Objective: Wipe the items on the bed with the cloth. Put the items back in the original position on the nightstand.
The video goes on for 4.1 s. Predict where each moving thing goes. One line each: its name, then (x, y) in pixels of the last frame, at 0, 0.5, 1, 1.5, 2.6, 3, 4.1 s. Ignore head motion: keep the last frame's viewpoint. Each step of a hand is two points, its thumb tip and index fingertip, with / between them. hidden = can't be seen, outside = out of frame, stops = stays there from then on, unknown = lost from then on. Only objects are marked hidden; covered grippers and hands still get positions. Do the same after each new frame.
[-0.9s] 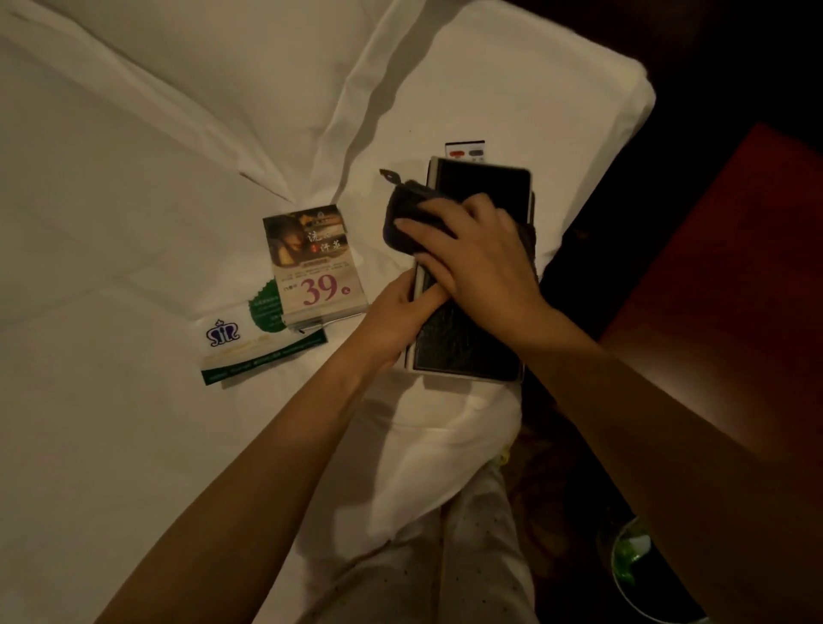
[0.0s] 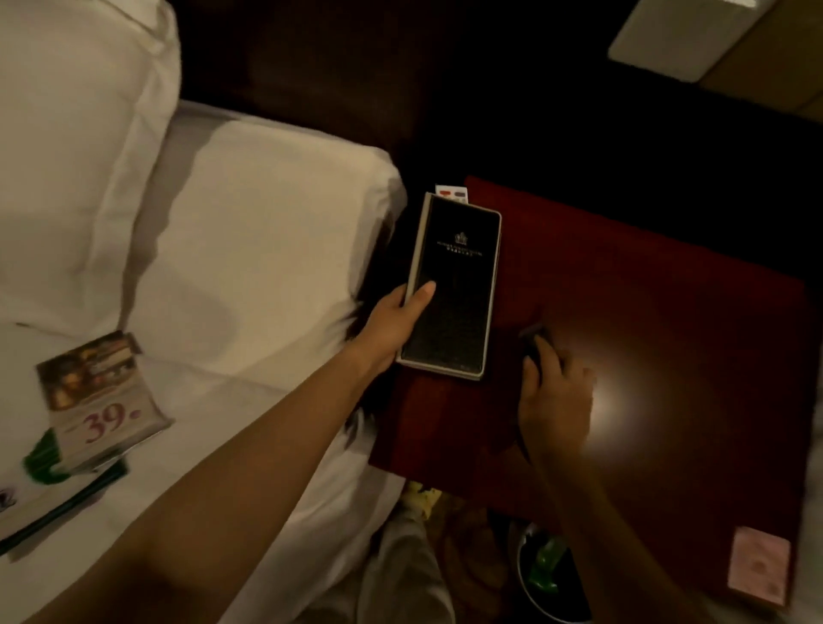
black folder with white trim: (451, 286) (497, 250) (501, 252) (494, 253) stops
dark wiping cloth: (538, 367) (527, 396) (532, 399) (523, 424) stops
acrylic advertising stand marked 39: (99, 401) (99, 401) (99, 401) (99, 401) (173, 337) (412, 278) (774, 259)
left hand: (433, 284)/(436, 288) (483, 248)/(462, 244) (476, 266)/(441, 243) (270, 323)/(250, 305) (135, 376)/(133, 342) (379, 322)/(380, 277) (697, 303)/(719, 231)
right hand: (530, 361)/(542, 339) (500, 409)/(523, 386) (504, 375)/(523, 366) (331, 333)/(329, 331) (225, 356)/(217, 351) (465, 308)/(470, 279) (726, 305)/(797, 270)

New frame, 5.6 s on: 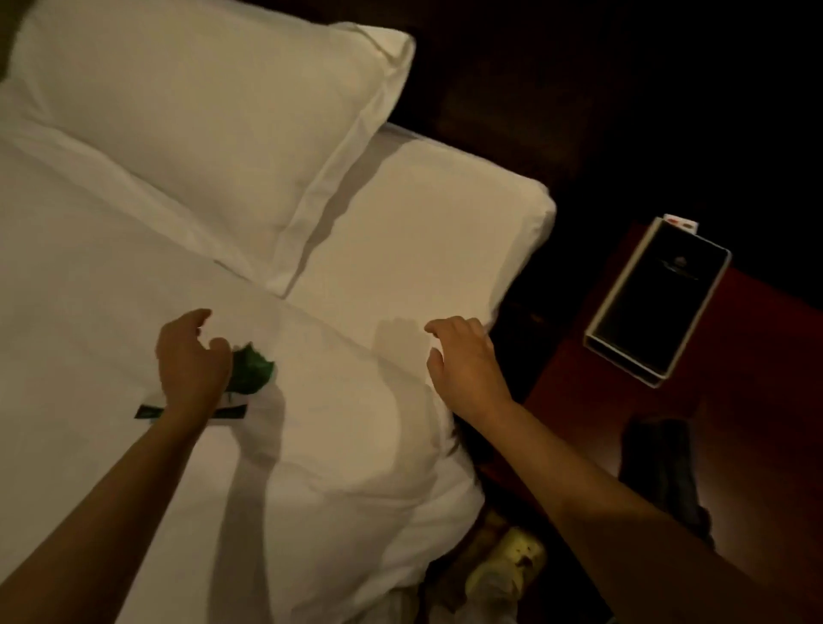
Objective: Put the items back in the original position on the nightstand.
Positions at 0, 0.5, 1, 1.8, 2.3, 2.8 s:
white sign with green leaf: (221, 383) (222, 389) (317, 354) outside (806, 314) (814, 300)
left hand: (216, 341)/(203, 314) (171, 396)/(146, 379) (259, 352)/(245, 339) (787, 337)/(780, 293) (769, 303)/(771, 272) (777, 286)/(776, 231)
right hand: (437, 346)/(425, 321) (271, 382)/(280, 367) (356, 355)/(355, 340) outside outside outside

